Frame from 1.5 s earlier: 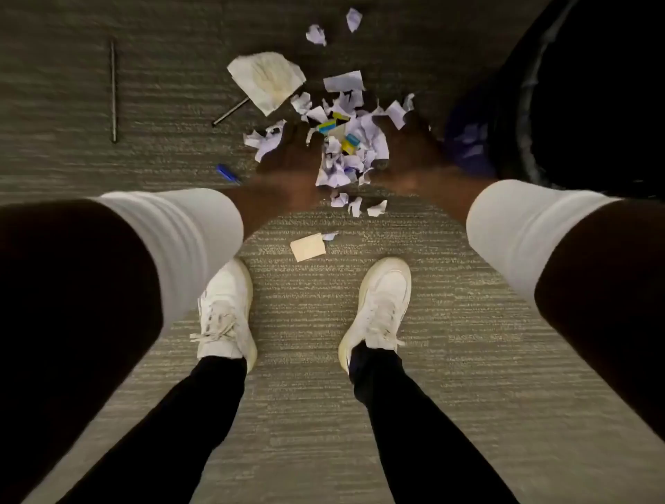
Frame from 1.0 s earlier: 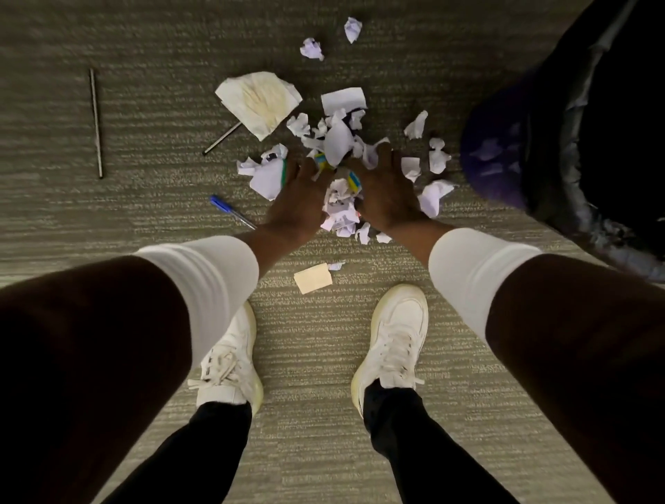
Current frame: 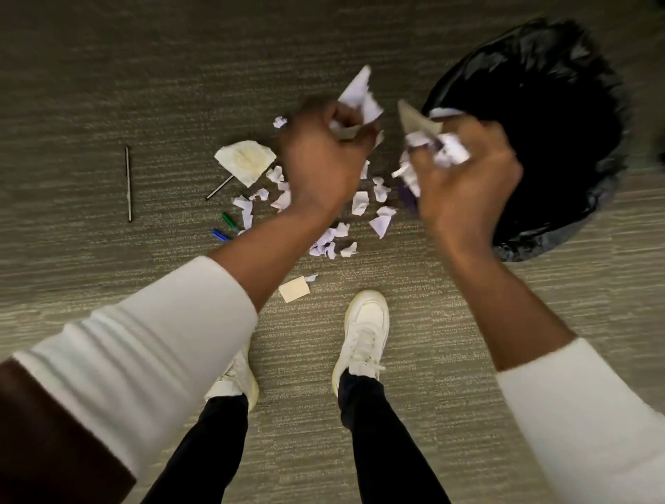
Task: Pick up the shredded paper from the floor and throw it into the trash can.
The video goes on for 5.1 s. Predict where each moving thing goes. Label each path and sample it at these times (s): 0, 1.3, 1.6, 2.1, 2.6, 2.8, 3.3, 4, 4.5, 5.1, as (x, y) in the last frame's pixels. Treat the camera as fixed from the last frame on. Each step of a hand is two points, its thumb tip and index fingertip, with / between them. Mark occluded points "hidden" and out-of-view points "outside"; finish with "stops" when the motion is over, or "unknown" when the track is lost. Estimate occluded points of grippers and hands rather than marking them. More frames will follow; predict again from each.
shredded white paper scraps: (431, 154) (305, 226) (313, 231) (303, 225) (329, 216) (370, 192) (538, 156) (451, 180) stops
left hand: (377, 121)/(354, 127) (280, 242)/(274, 203) (287, 241)/(314, 193) (285, 244)/(292, 227) (301, 247)/(308, 233) (328, 228)/(336, 212) (525, 183)/(526, 163) (437, 174)/(426, 169) (292, 241)/(281, 210) (313, 224)/(320, 160)
right hand: (418, 136)/(434, 122) (314, 260)/(340, 225) (306, 255)/(337, 217) (308, 248)/(307, 220) (336, 234)/(332, 220) (382, 220)/(379, 202) (540, 185)/(526, 186) (515, 175)/(511, 162) (352, 250)/(360, 213) (354, 221)/(350, 178)

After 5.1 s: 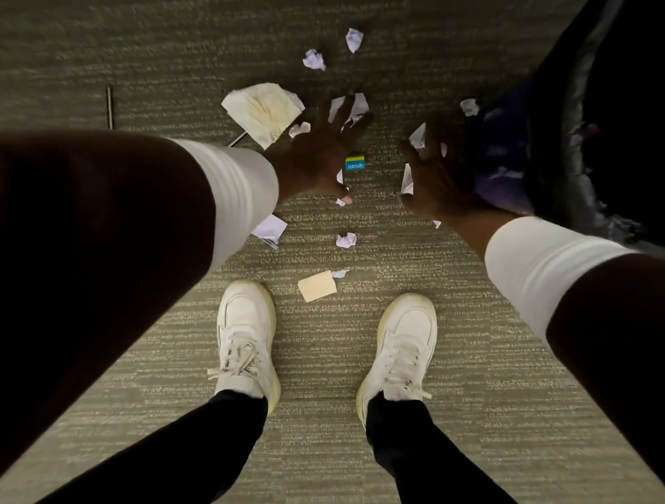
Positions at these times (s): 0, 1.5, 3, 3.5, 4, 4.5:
left hand: (347, 203)/(365, 113) (439, 149)/(413, 135) (340, 257)/(354, 203) (335, 250)/(336, 245) (365, 238)/(368, 231) outside
right hand: (403, 202)/(403, 141) (476, 222)/(481, 202) (439, 234)/(433, 184) (450, 226)/(434, 195) (422, 243)/(419, 228) outside

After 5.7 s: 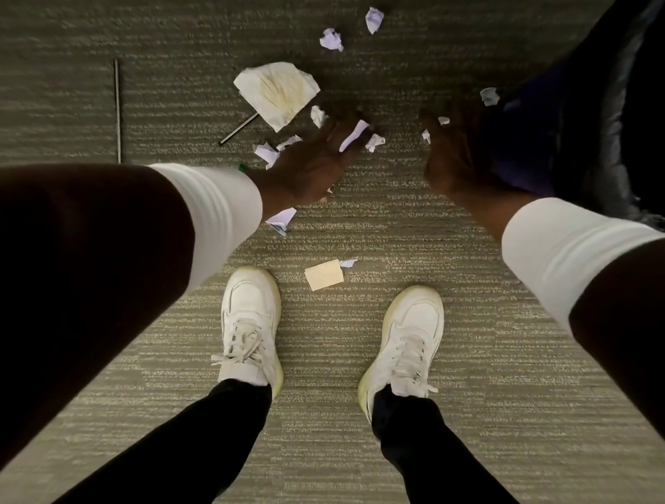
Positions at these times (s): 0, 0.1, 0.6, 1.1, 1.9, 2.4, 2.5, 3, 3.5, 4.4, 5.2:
small beige card: (324, 274) (324, 274) (324, 274) (324, 274) (324, 274) (324, 274) (324, 274) (323, 275) (320, 279) (406, 211) hidden
square white paper piece: (282, 218) (282, 218) (282, 218) (282, 218) (282, 218) (282, 218) (282, 218) (282, 218) (280, 202) (477, 182) hidden
rectangular white paper piece: (353, 135) (352, 146) (350, 210) (443, 120) hidden hidden hidden hidden hidden hidden hidden
left hand: (318, 189)/(363, 131) (323, 178)/(368, 143) (315, 212)/(318, 214) (416, 133)/(404, 149) (483, 209)/(493, 208) (328, 278)/(310, 242) (333, 280)/(317, 239) (309, 268)/(316, 244) (306, 279)/(316, 252) (391, 215)/(382, 215) (550, 35)/(513, 53)
right hand: (441, 162)/(425, 111) (440, 158)/(432, 118) (431, 190)/(429, 185) (471, 202)/(478, 185) outside (325, 196)/(365, 146) (320, 194)/(358, 144) (265, 211)/(289, 160) (286, 203)/(286, 194) (473, 173)/(495, 174) outside

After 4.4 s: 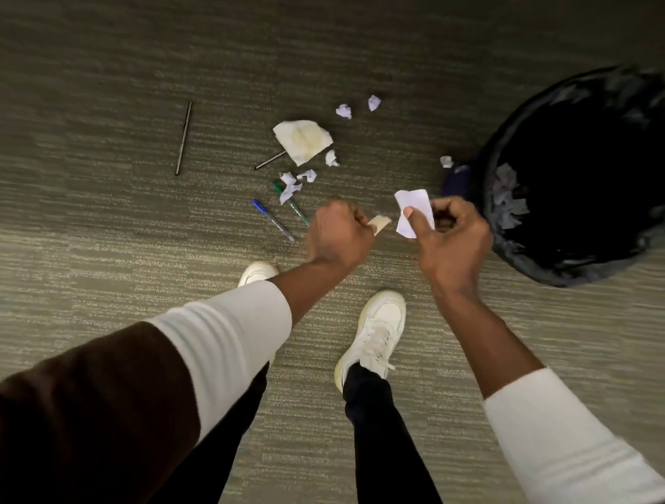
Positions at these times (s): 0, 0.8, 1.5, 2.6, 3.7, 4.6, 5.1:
left hand: (371, 228)/(366, 227) (447, 150)/(434, 154) (297, 204)/(291, 197) (295, 188)/(302, 172) (305, 196)/(304, 191) (361, 192)/(355, 192) (550, 139)/(530, 136)
right hand: (412, 207)/(424, 209) (560, 201)/(563, 195) (338, 273)/(338, 257) (338, 163)/(340, 146) (310, 171)/(323, 164) (380, 213)/(381, 202) (569, 191)/(572, 179)

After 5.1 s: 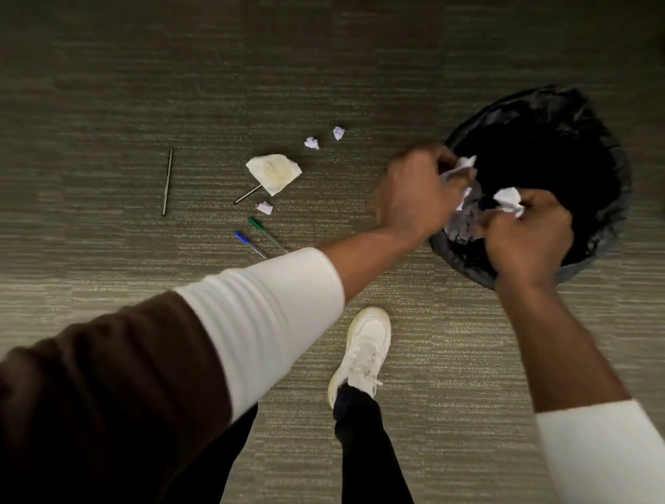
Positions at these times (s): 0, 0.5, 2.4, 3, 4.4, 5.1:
stained paper napkin: (273, 173) (273, 173) (291, 213) (290, 217) (231, 235) (321, 218)
left hand: (468, 165)/(454, 163) (375, 171)/(369, 179) (277, 224)/(284, 214) (271, 232)/(273, 227) (233, 254)/(230, 251) (316, 241)/(316, 235)
right hand: (500, 208)/(505, 195) (418, 189)/(422, 176) (365, 165)/(375, 152) (307, 150)/(309, 146) (291, 183)/(295, 178) (333, 245)/(337, 237)

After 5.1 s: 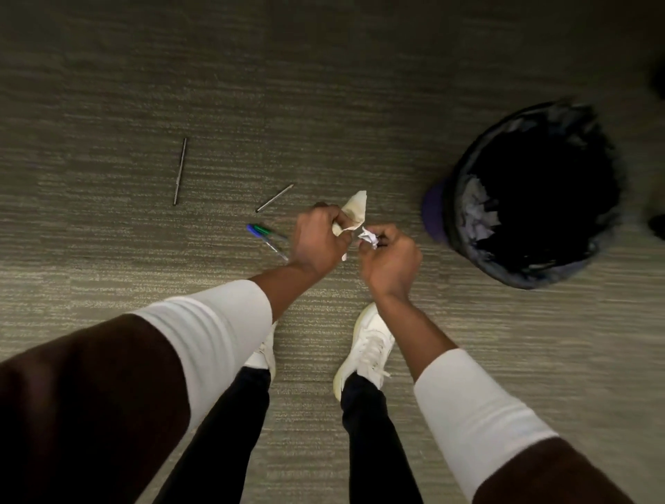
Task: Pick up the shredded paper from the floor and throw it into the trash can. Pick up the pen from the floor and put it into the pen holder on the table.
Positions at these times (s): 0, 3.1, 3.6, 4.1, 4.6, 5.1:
blue-capped pen: (268, 243) (272, 283) (280, 276) (271, 275) (302, 292) (393, 256)
green-capped pen: (273, 233) (270, 282) (276, 274) (266, 273) (299, 293) (456, 281)
dark striped pencil: (275, 197) (229, 185) (222, 193) (214, 202) (235, 221) (239, 170)
long dark pencil: (181, 170) (181, 170) (200, 184) (222, 199) (245, 220) (259, 162)
left hand: (346, 234)/(345, 228) (220, 195)/(222, 183) unknown
right hand: (364, 239)/(367, 231) (291, 290)/(290, 290) (292, 284)/(294, 285) (289, 286)/(289, 290) (303, 302)/(324, 306) (356, 286)/(393, 296)

